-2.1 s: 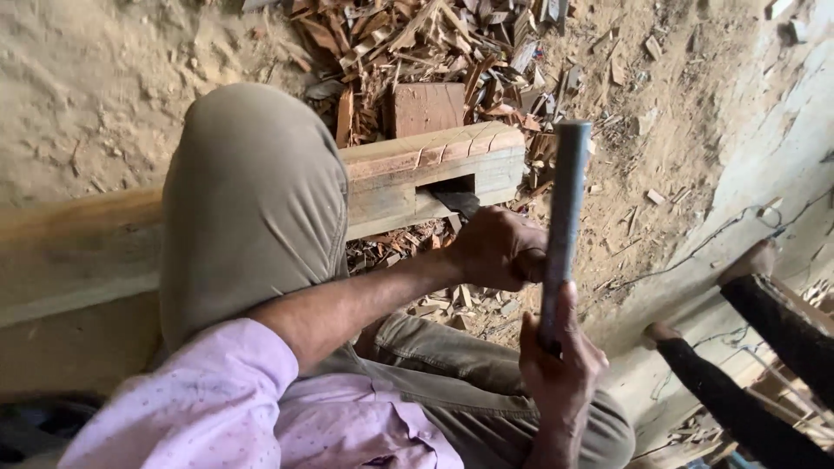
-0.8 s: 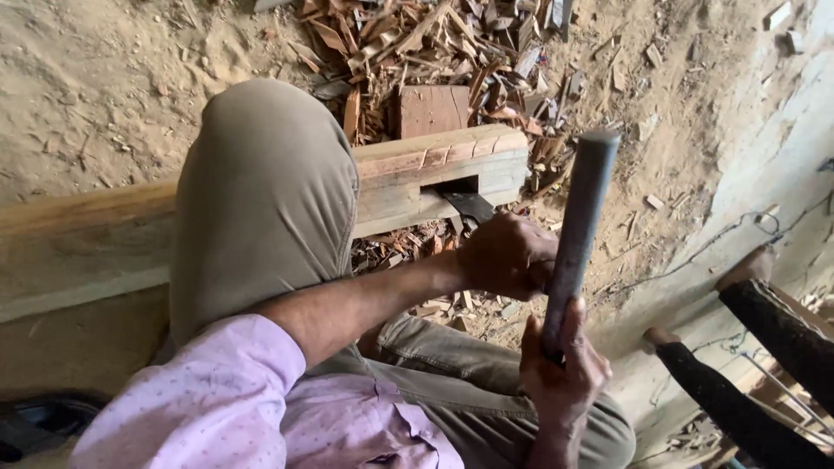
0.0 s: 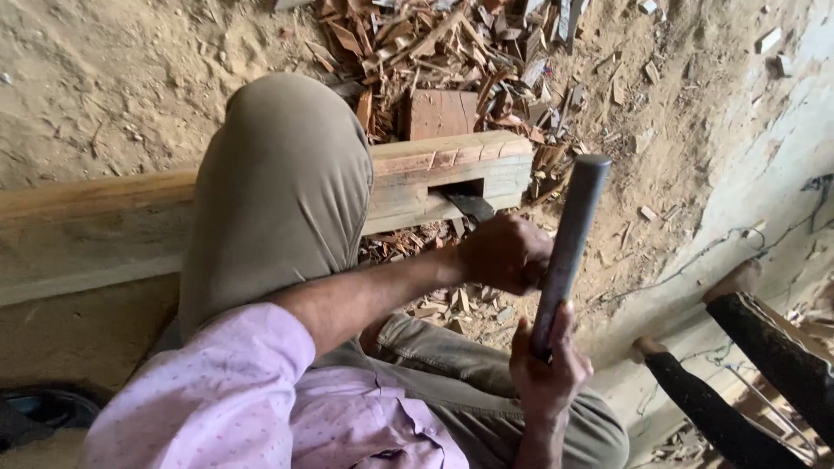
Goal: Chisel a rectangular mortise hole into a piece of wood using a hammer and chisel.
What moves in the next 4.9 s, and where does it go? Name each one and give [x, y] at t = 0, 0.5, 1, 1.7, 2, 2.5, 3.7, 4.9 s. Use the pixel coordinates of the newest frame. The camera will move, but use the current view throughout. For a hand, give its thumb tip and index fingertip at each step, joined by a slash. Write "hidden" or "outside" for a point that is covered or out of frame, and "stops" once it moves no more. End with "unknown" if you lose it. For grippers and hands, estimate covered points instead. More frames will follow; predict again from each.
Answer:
wide chisel with wooden handle: [500, 234] [502, 236] [512, 236] [506, 236] [510, 232] [511, 242] [516, 244] [509, 241]
steel rod used as hammer: [568, 255] [585, 256] [618, 266] [582, 260] [591, 261] [682, 282] [700, 278] [588, 257]
left hand: [559, 271]/[542, 274] [559, 285]/[561, 280] [567, 288]/[560, 286] [556, 278]/[549, 277] [570, 277]/[556, 274] [588, 292]/[579, 290] [579, 290]/[588, 277] [570, 274]/[556, 274]
right hand: [527, 328]/[570, 303] [533, 327]/[584, 302] [534, 333]/[590, 318] [528, 326]/[566, 302] [530, 322]/[577, 302] [561, 337]/[648, 337] [576, 337]/[614, 309] [538, 333]/[584, 304]

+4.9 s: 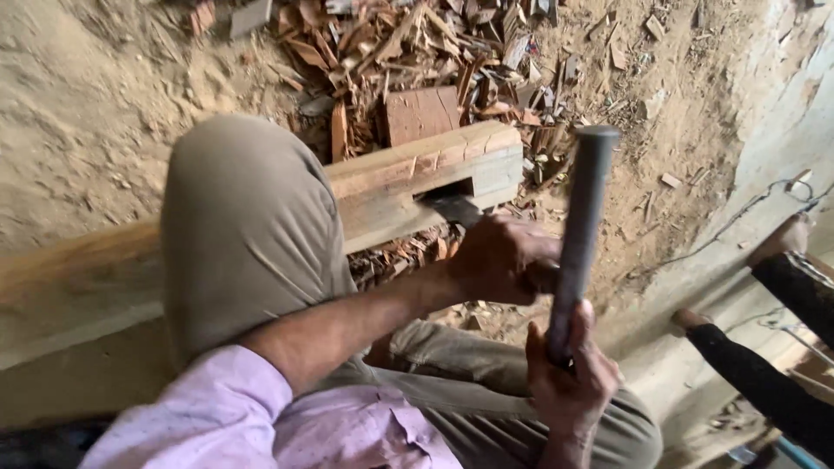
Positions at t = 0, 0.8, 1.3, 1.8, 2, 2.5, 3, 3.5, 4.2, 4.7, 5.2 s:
wide chisel with wooden handle: [493, 237] [486, 251] [497, 253] [476, 246] [477, 254] [467, 239] [505, 241] [644, 409] [565, 260] [530, 243] [531, 343]
steel rod used as hammer: [579, 248] [695, 310] [719, 309] [539, 258] [573, 262] [515, 252] [566, 240] [500, 227] [496, 262] stops
long wooden beam with mortise: [360, 202] [360, 202] [360, 202] [360, 202] [360, 202] [360, 202] [360, 202] [360, 202] [360, 202] [301, 138] [309, 122]
left hand: [561, 267]/[547, 268] [560, 295]/[562, 285] [584, 305]/[571, 305] [553, 290]/[540, 283] [555, 293]/[549, 286] [534, 277]/[515, 279] [556, 219]/[531, 225] [590, 190]/[560, 188] [493, 220]/[483, 94] [58, 287]/[35, 237] [110, 271]/[36, 209]
right hand: [532, 333]/[577, 301] [536, 339]/[567, 322] [547, 345]/[574, 335] [538, 338]/[564, 320] [535, 340]/[581, 310] [517, 332]/[546, 302] [507, 304]/[568, 265] [472, 274]/[504, 247] [492, 222]/[509, 206] [485, 179]/[490, 170] [516, 167]/[517, 140]

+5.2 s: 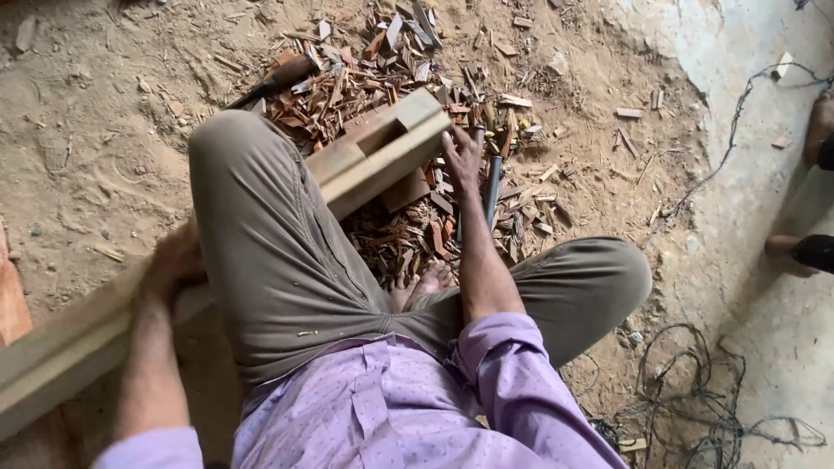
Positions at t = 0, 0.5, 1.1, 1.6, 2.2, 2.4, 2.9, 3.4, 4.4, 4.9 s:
long wooden beam with mortise: [332, 180] [323, 151] [351, 183] [333, 172] [318, 171] [312, 169] [304, 167] [301, 173] [292, 161] [313, 139]
left hand: [222, 228]/[196, 208] [213, 222]/[180, 189] [231, 239]/[193, 185] [224, 235]/[178, 178] [199, 211]/[185, 185] [195, 222]/[190, 187] [201, 216]/[194, 187] [218, 189]/[205, 180] [201, 193]/[202, 183] [249, 173]/[248, 156]
right hand: [448, 129]/[447, 122] [414, 110]/[433, 83] [461, 139]/[466, 137] [434, 147]/[451, 121] [414, 152]/[402, 140] [417, 143]/[399, 140] [407, 154]/[397, 150] [420, 150]/[413, 145] [379, 159]/[375, 144] [358, 152]/[367, 138]

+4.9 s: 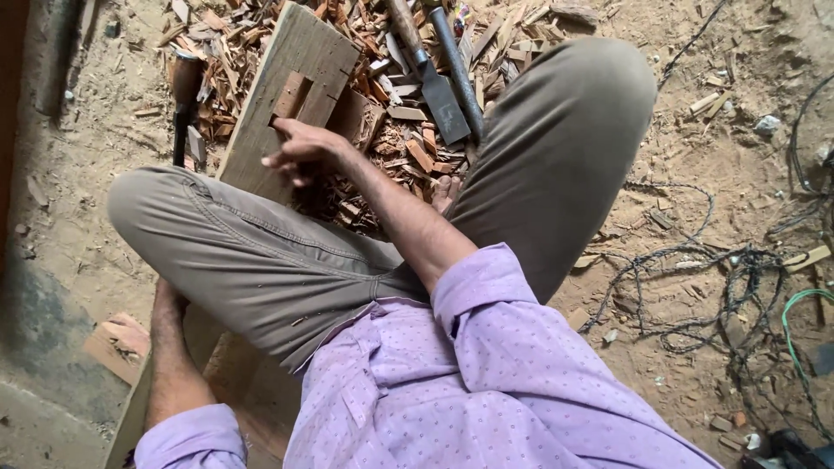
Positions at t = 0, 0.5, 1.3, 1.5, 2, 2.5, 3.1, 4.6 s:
long wooden beam with mortise: [257, 163] [234, 185] [224, 215] [225, 210] [196, 257] [221, 234] [217, 236] [204, 264]
left hand: [200, 241]/[195, 225] [187, 280]/[172, 256] [201, 297]/[159, 274] [201, 304]/[162, 278] [198, 310]/[147, 288] [205, 311]/[143, 293] [205, 314]/[138, 291] [233, 359]/[164, 338]
right hand: [266, 161]/[276, 136] [297, 164]/[284, 155] [310, 150]/[284, 145] [306, 145]/[289, 143] [304, 182]/[281, 169] [363, 95]/[347, 76] [358, 105]/[352, 70] [332, 141]/[317, 111]

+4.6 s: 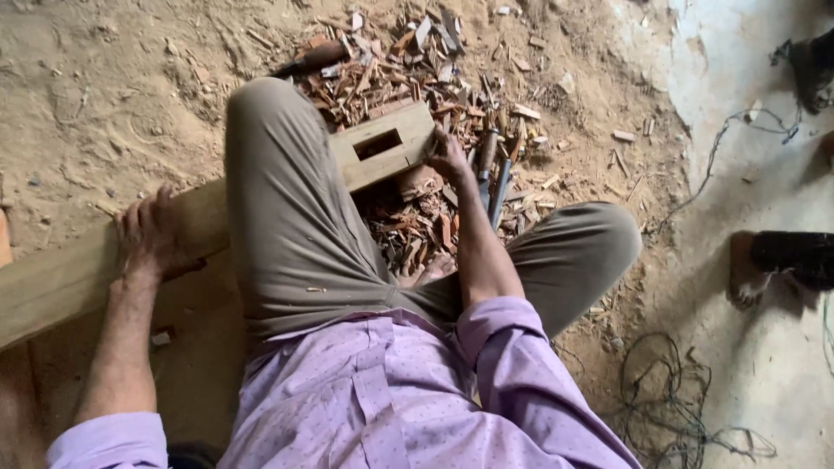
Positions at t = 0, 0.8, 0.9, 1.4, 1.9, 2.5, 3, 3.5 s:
wide chisel with wooden handle: [485, 173] [480, 177] [482, 188] [471, 169] [464, 66] [435, 50] [445, 62] [463, 46]
steel rod used as hammer: [500, 195] [500, 195] [500, 195] [500, 195] [500, 195] [499, 222] [493, 212] [474, 212]
long wooden beam with mortise: [344, 162] [380, 108] stops
left hand: [198, 252]/[164, 188] [223, 123]/[191, 66] [290, 78]/[276, 40] [451, 137]/[454, 104] [462, 84]/[462, 76] [456, 88]/[450, 92] [473, 101]/[478, 91] [481, 81]/[485, 77]
right hand: [423, 151]/[428, 125] [479, 201]/[485, 189] [476, 206]/[486, 197] [469, 202]/[472, 194] [461, 159]/[467, 146] [488, 253]/[497, 251] [495, 210]/[486, 211] [458, 213]/[459, 217]

